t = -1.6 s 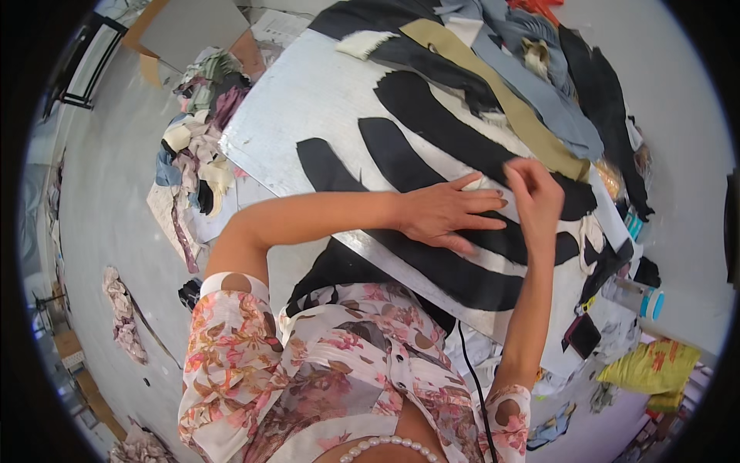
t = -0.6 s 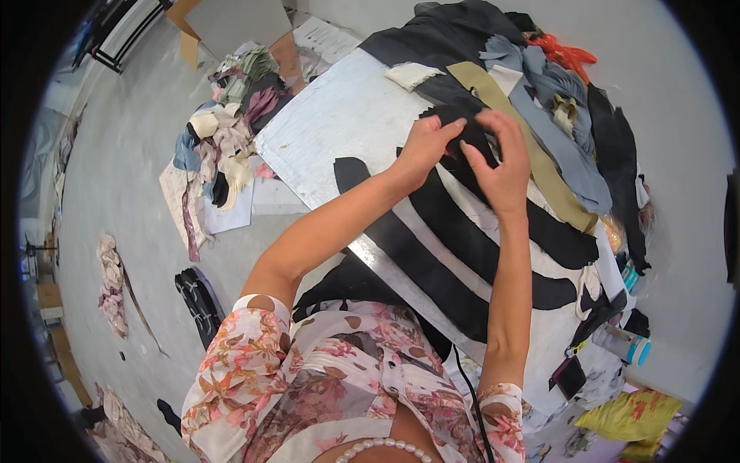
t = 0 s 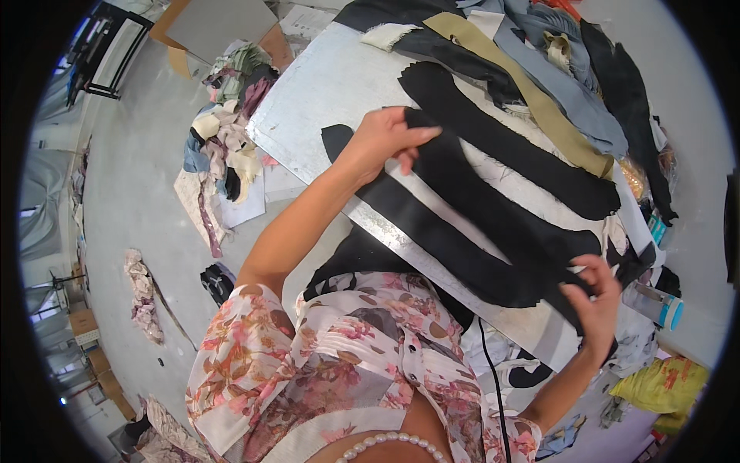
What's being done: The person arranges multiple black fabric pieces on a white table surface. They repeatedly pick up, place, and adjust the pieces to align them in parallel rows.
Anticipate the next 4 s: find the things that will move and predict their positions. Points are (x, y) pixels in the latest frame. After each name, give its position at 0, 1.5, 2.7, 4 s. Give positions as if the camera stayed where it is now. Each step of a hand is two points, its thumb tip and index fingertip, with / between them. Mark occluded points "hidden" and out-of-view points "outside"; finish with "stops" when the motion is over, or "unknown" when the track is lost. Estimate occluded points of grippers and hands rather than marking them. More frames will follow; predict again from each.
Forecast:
black curved fabric piece: (503, 222) (482, 204) (462, 193) (475, 187)
left hand: (427, 130)/(421, 137) (462, 168)/(480, 139) (533, 248)/(557, 220) (349, 100)/(360, 91)
right hand: (564, 288)/(575, 263) (532, 230)/(544, 211) (574, 254)/(583, 237) (408, 194)/(414, 186)

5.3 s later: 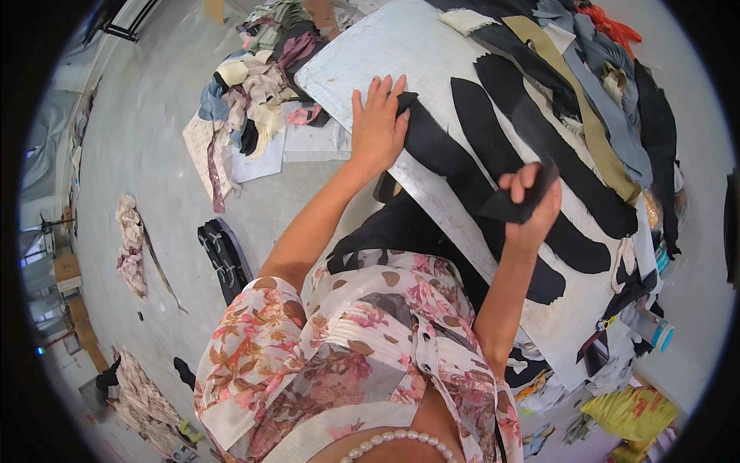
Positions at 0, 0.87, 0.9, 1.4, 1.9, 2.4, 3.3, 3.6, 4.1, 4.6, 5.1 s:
sheer black interfacing strip: (509, 206) (573, 423) (573, 424) (562, 293) (537, 246) (505, 185) (503, 185) (505, 185) (508, 192) (509, 199) (492, 176)
left hand: (406, 113)/(403, 79) (391, 104)/(388, 71) (391, 104)/(385, 70) (543, 257)/(539, 289) (541, 176)/(541, 189) (465, 108)/(454, 111) (486, 113)/(494, 86) (491, 124)/(498, 89) (510, 153)/(528, 116) (520, 195)/(545, 159) (538, 241)/(567, 213)
right hand: (557, 176)/(539, 166) (604, 429)/(600, 425) (606, 427)/(603, 422) (578, 293)/(584, 289) (544, 278)/(562, 245) (533, 230)/(544, 208) (531, 205)/(544, 186) (531, 210)/(546, 189) (542, 218)/(558, 198) (565, 245)/(580, 227) (575, 257)/(588, 239)

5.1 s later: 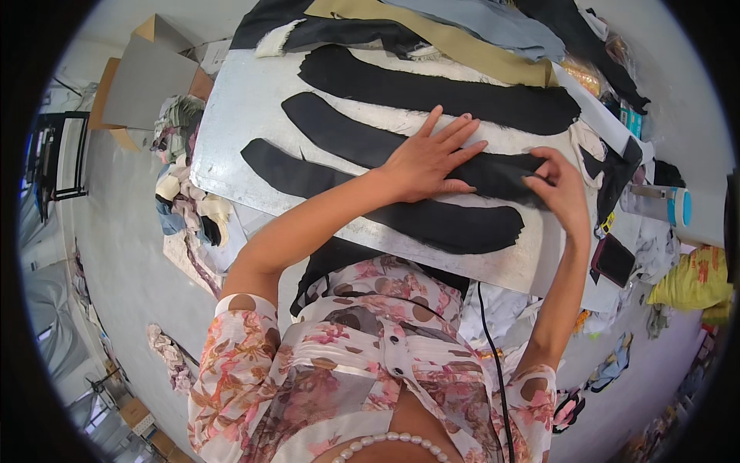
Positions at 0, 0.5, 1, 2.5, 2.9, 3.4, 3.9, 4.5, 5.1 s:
black curved fabric piece: (439, 94) (439, 94) (439, 94) (461, 95) (446, 79) (418, 171) (411, 155) (416, 157) (432, 165)
left hand: (468, 189)/(484, 142) (465, 188)/(485, 149) (464, 191)/(484, 149) (328, 52)/(344, 63) (347, 41)/(349, 47) (313, 121)/(313, 130) (306, 102)/(295, 111) (350, 110)/(334, 74) (424, 158)/(430, 113)
right hand: (524, 180)/(530, 153) (547, 167)/(558, 143) (557, 150)/(561, 145) (344, 63)/(339, 52) (525, 106)/(516, 78) (492, 214)/(491, 183) (465, 182)/(466, 152) (467, 178)/(466, 150) (492, 176)/(495, 144)

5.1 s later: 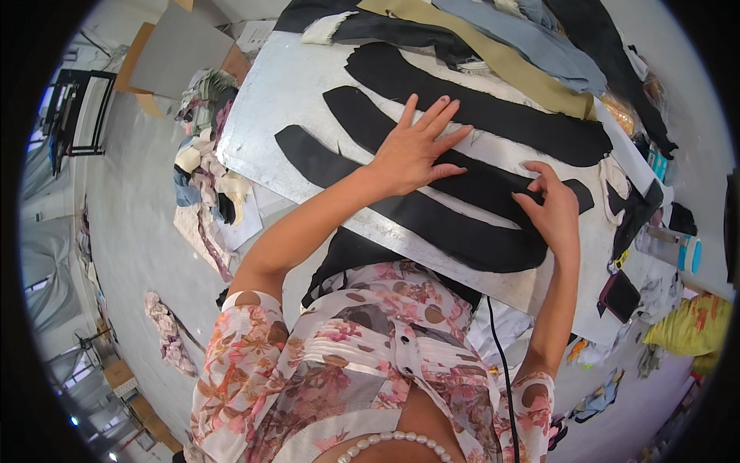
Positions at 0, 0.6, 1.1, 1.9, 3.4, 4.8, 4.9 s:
black curved fabric piece: (462, 177) (430, 156) (440, 165) (437, 159) stops
sheer black interfacing strip: (402, 211) (402, 211) (402, 211) (402, 211) (402, 211) (595, 310) (613, 333)
left hand: (459, 170)/(470, 127) (492, 200)/(514, 151) (508, 214)/(532, 175) (489, 184)/(507, 148) (311, 149)/(292, 112) (301, 141)/(280, 114) (299, 141)/(278, 114)
right hand: (521, 198)/(528, 168) (535, 192)/(545, 165) (574, 201)/(588, 179) (524, 168)/(524, 163) (372, 121)/(375, 113) (635, 306)/(627, 308) (648, 330)/(641, 330)

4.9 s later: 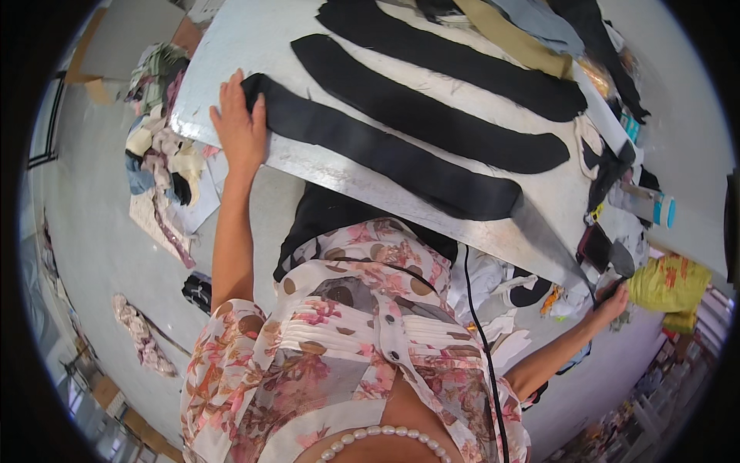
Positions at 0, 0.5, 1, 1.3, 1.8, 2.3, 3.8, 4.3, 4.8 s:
sheer black interfacing strip: (587, 286) (595, 237) (454, 178) (433, 153) (403, 110) (404, 107) (431, 116) (451, 122) (435, 109)
left hand: (261, 98)/(239, 71) (268, 98)/(238, 76) (420, 116)/(446, 125) (377, 73)/(377, 75) (322, 50)/(315, 57) (310, 39)/(301, 42) (415, 107)/(428, 59) (453, 144)/(470, 99) (492, 162)/(514, 120)
right hand: (624, 282)/(618, 281) (608, 229)/(610, 221) (460, 183)/(469, 156) (479, 188)/(483, 145) (448, 134)/(454, 111) (438, 121)/(448, 96) (461, 137)/(470, 106) (494, 145)/(505, 118) (523, 158)/(531, 134)

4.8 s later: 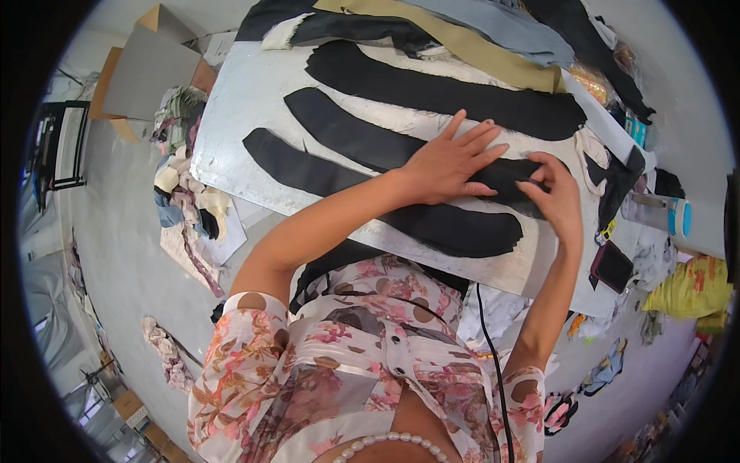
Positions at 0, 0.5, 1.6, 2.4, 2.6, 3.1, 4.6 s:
sheer black interfacing strip: (407, 153) (415, 153) (315, 161) (315, 161) (315, 161) hidden hidden
black curved fabric piece: (445, 95) (445, 95) (425, 95) (436, 92) (447, 87) (468, 165) (432, 164)
left hand: (489, 192)/(507, 145) (484, 187)/(499, 150) (469, 191)/(476, 151) (338, 37)/(351, 47) (345, 33)/(354, 42) (361, 100)/(365, 104) (396, 138)/(395, 95)
right hand: (523, 183)/(529, 156) (548, 168)/(564, 148) (373, 65)/(377, 57) (373, 66)/(362, 40) (442, 92)/(429, 60) (553, 214)/(557, 187) (485, 180)/(489, 151)

